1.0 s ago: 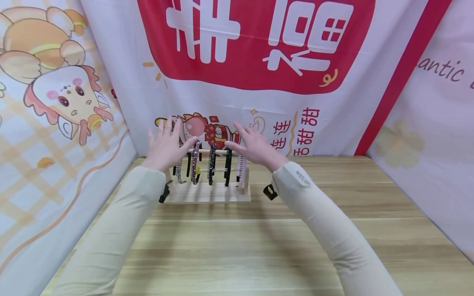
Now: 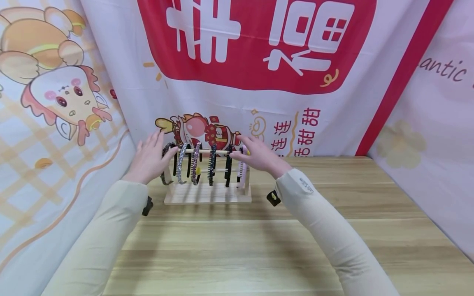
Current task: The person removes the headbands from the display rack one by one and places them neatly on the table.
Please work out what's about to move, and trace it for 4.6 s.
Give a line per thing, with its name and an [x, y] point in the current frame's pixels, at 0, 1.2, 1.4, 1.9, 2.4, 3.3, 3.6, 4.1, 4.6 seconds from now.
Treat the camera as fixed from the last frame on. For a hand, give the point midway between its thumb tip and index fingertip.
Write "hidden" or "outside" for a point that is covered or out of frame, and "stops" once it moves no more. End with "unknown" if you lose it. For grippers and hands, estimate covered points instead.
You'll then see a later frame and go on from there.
pale pink toothed headband: [243, 168] [244, 167] [245, 167] [245, 162] [249, 154] [262, 146] [268, 144] [278, 144] [282, 152]
right hand: [230, 144] [233, 154] [233, 153] [235, 145] [241, 138] [261, 128] [269, 128] [281, 130] [287, 141]

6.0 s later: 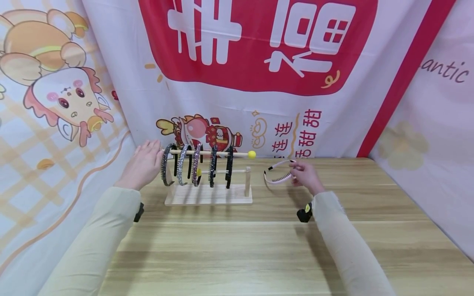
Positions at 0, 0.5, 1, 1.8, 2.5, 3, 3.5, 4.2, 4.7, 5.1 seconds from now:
pale pink toothed headband: [280, 172] [276, 176] [274, 178] stops
right hand: [286, 168] [282, 180] [275, 187] [274, 187] [269, 156] [260, 142] [252, 138] [236, 143] [225, 148] [221, 153]

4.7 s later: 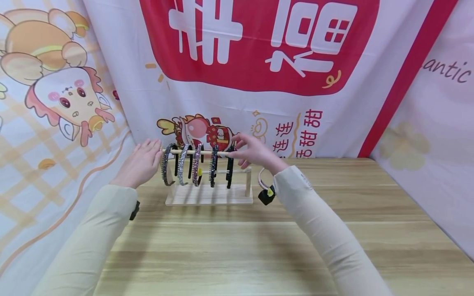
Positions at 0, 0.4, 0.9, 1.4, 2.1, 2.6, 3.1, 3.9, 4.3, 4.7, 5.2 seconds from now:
black toothed headband: [230, 167] [230, 167] [231, 166] [234, 161] [245, 150] [258, 144] [276, 139] [293, 138] [303, 144] [309, 152] [313, 165]
right hand: [226, 148] [222, 153] [224, 155] [230, 147] [245, 137] [260, 131] [281, 126] [301, 126] [311, 133] [318, 142] [319, 157]

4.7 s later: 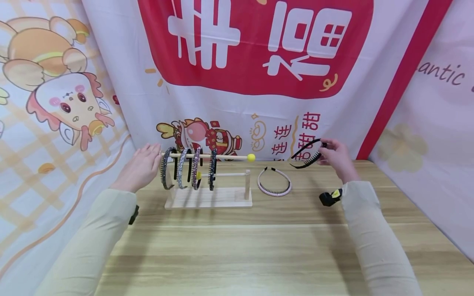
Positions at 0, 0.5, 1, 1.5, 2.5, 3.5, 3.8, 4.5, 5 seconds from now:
black toothed headband: [307, 154] [311, 167] [311, 174] [310, 179] stops
right hand: [316, 144] [317, 159] [318, 169] [314, 184] [311, 193] [301, 162] [291, 152] [265, 140] [247, 139]

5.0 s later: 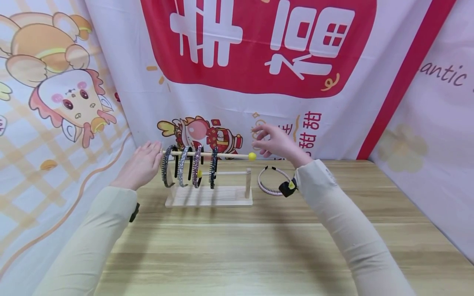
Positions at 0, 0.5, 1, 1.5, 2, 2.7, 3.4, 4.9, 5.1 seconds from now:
dark teal beaded headband: [213, 169] [213, 169] [213, 169] [213, 169] [213, 167] [213, 165] [221, 160] [255, 145] [260, 143]
right hand: [248, 138] [229, 141] [213, 149] [207, 155] [205, 156] [210, 152] [216, 145] [255, 129] [260, 128]

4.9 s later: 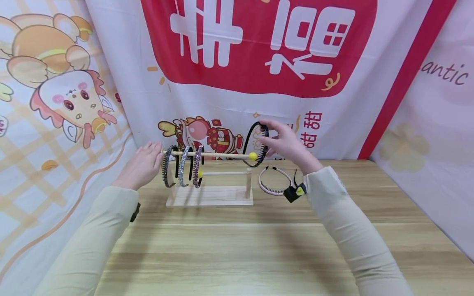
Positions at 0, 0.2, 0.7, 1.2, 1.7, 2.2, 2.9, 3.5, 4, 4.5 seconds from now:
dark teal beaded headband: [256, 145] [261, 143] [278, 139] [294, 139] [308, 140] [324, 147] [340, 161] [348, 172] [350, 180] [352, 182]
right hand: [255, 130] [260, 128] [278, 124] [296, 124] [311, 126] [327, 133] [344, 150] [351, 163] [358, 178] [353, 188]

